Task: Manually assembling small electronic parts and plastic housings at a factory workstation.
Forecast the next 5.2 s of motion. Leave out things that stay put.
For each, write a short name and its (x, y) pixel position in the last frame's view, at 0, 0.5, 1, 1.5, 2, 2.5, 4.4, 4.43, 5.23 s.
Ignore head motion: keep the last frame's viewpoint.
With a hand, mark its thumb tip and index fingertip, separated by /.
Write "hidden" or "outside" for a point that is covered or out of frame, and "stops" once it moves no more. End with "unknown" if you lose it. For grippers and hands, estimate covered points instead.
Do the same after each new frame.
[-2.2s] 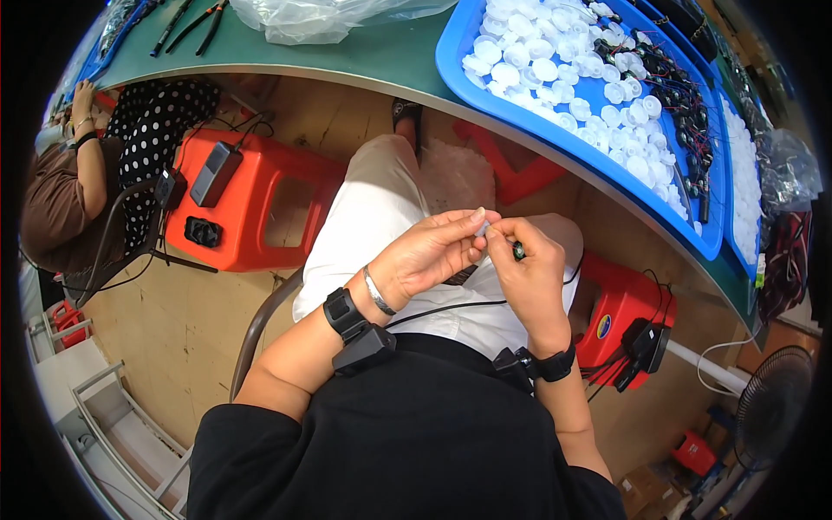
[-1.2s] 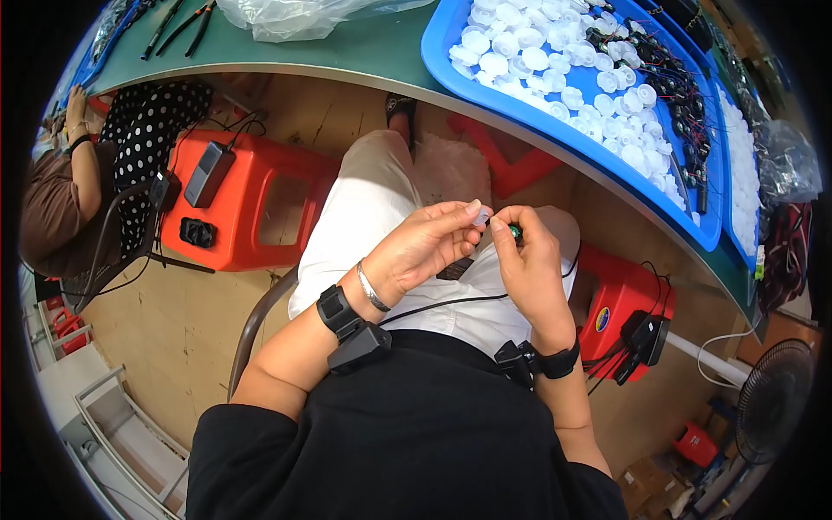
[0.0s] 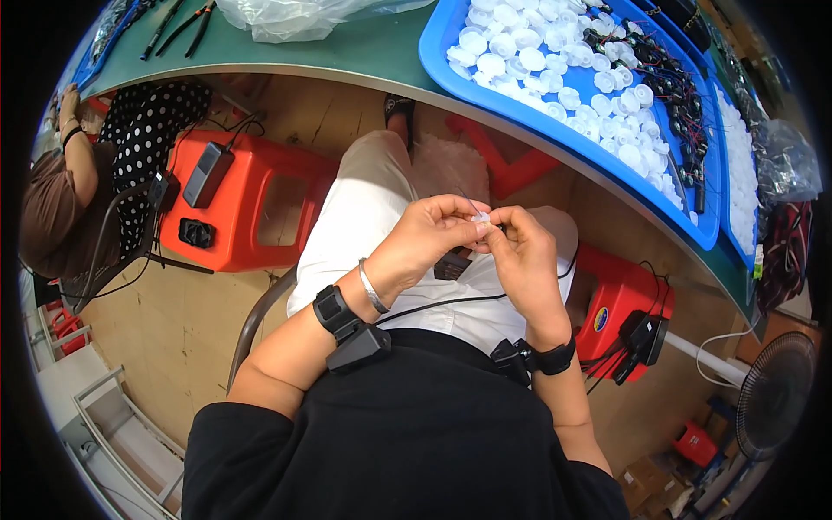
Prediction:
translucent white plastic cap: (481, 218) (478, 217) (479, 224) (493, 228) (499, 222) (492, 214) stops
small black wired component: (504, 230) hidden hidden hidden hidden (485, 215) (487, 208) (488, 211) (491, 218)
left hand: (482, 221)/(487, 213) (485, 226)/(480, 202) (485, 234)/(474, 221) (501, 238)/(491, 205) (490, 214)/(499, 218) (486, 222)/(486, 207) (488, 223)/(495, 211) (488, 222)/(495, 210) (479, 205)/(493, 218)
right hand: (488, 228)/(486, 223) (486, 227)/(488, 213) (491, 219)/(491, 218) (500, 222)/(502, 218) (510, 207)/(513, 207) (506, 206)/(503, 206) (515, 209)/(502, 209) (515, 210)/(501, 208) (482, 228)/(496, 199)

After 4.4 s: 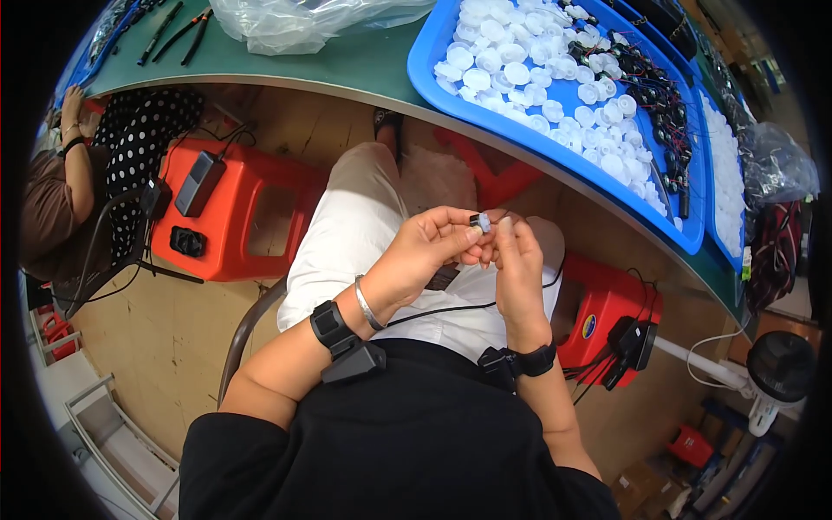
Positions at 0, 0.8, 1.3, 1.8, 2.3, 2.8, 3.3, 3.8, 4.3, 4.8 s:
translucent white plastic cap: (484, 224) (482, 221) (481, 232) (488, 241) hidden hidden hidden hidden hidden hidden
small black wired component: (474, 221) (477, 228) (475, 237) (484, 246) hidden hidden hidden hidden hidden hidden
translucent white plastic cap: hidden hidden hidden hidden hidden hidden (577, 19) (572, 30) (564, 130) (544, 226)
small black wired component: hidden hidden hidden hidden hidden hidden hidden hidden (687, 165) (609, 248)
left hand: (474, 232)/(481, 220) (466, 216)/(480, 228) (465, 216)/(483, 233) (478, 224)/(498, 237) unknown
right hand: (501, 219)/(487, 218) (468, 238)/(483, 209) (463, 244)/(477, 228) (469, 247)/(483, 228) (568, 252)/(582, 234) (671, 177)/(679, 164) (675, 163)/(679, 155) (673, 163)/(677, 159) (699, 139)/(697, 140) (629, 191)/(635, 186)

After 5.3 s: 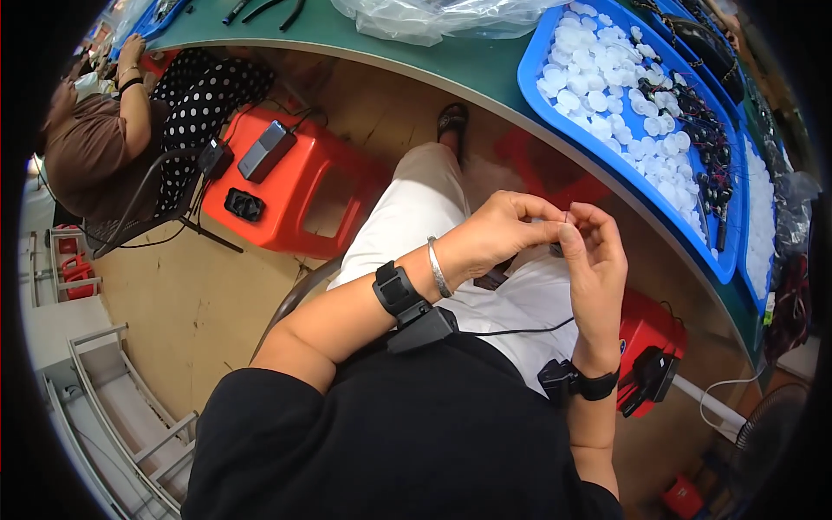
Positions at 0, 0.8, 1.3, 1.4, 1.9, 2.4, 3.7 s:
translucent white plastic cap: hidden hidden (519, 211) (529, 220) (538, 232) (537, 234) (542, 243)
small black wired component: (556, 248) (549, 258) (564, 266) (567, 268) (581, 276) (577, 277) (574, 273)
left hand: (566, 222)/(568, 230) (553, 231)/(554, 234) (522, 192)/(535, 194) (530, 206)/(544, 207) (529, 207)/(550, 223) (531, 217)/(543, 220) (534, 230)/(544, 229)
right hand: (566, 229)/(573, 206) (557, 240)/(544, 242) (561, 239)/(552, 240) (560, 238)/(556, 238) (559, 250)/(561, 251) (555, 255)/(557, 260) (550, 255)/(550, 258)

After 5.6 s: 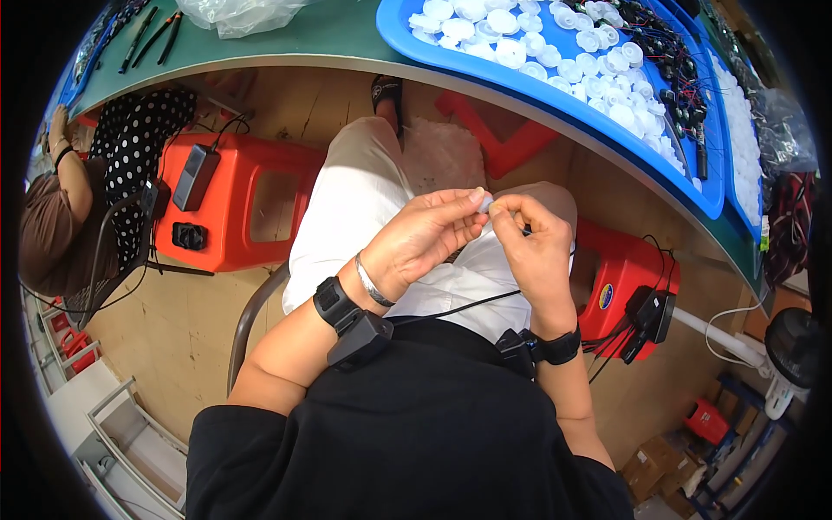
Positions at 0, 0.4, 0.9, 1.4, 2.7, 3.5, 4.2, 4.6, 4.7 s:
right hand: (497, 212)/(497, 210) (497, 205)/(500, 207) (490, 209)/(496, 211) (493, 212)/(496, 215) (492, 208)/(498, 207) (496, 206)/(498, 205) (494, 210)/(496, 209) (494, 204)/(495, 196) (498, 201)/(498, 188)

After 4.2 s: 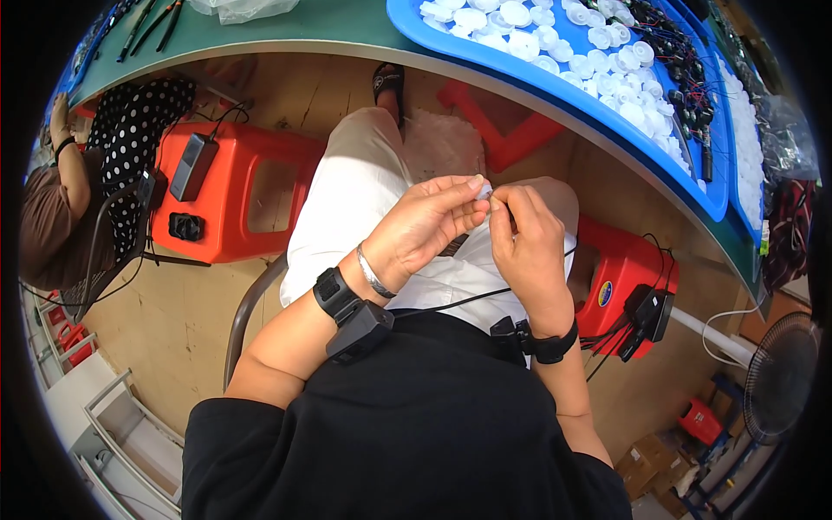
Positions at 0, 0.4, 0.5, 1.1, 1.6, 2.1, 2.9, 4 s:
translucent white plastic cap: (484, 190) (486, 187) (489, 186) (485, 195) (492, 198) (499, 198) (514, 192) (511, 200)
small black wired component: hidden hidden hidden hidden hidden (490, 194) (499, 194) (506, 205)
left hand: (474, 177)/(485, 184) (482, 182)/(489, 181) (482, 184)/(488, 179) (489, 205)/(485, 176) (497, 209)/(488, 194) (487, 179)/(496, 193) (501, 208)/(503, 191) (497, 180)/(525, 200)
right hand: (498, 204)/(500, 203) (498, 198)/(498, 190) (501, 195)/(502, 182) (497, 195)/(496, 191) (517, 185)/(510, 185) (510, 191)/(513, 187) (515, 185)/(513, 194) (494, 213)/(511, 194)

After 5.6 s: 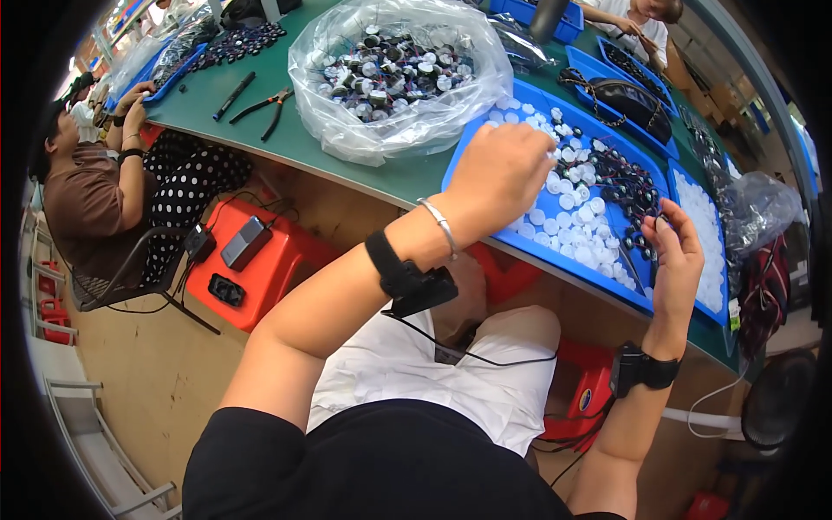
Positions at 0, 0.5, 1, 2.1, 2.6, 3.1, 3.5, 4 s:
translucent white plastic cap: (551, 156) (503, 297) (478, 307) (476, 310) (477, 308) (474, 309) (476, 303) (471, 292)
small black wired component: (654, 237) (522, 328) hidden hidden hidden hidden hidden hidden
left hand: (547, 172)/(546, 161) (496, 282)/(514, 285) (472, 292)/(489, 297) (470, 297)/(485, 300) (470, 297)/(484, 299) (468, 297)/(482, 299) (468, 291)/(483, 292) (461, 281)/(479, 281)
right hand: (662, 221)/(660, 207) (519, 323)/(524, 322) (655, 494)/(643, 490) (686, 478)/(688, 456) (704, 447)/(695, 410) (680, 490)/(687, 460) (654, 401)/(646, 400) (494, 299)/(496, 299)

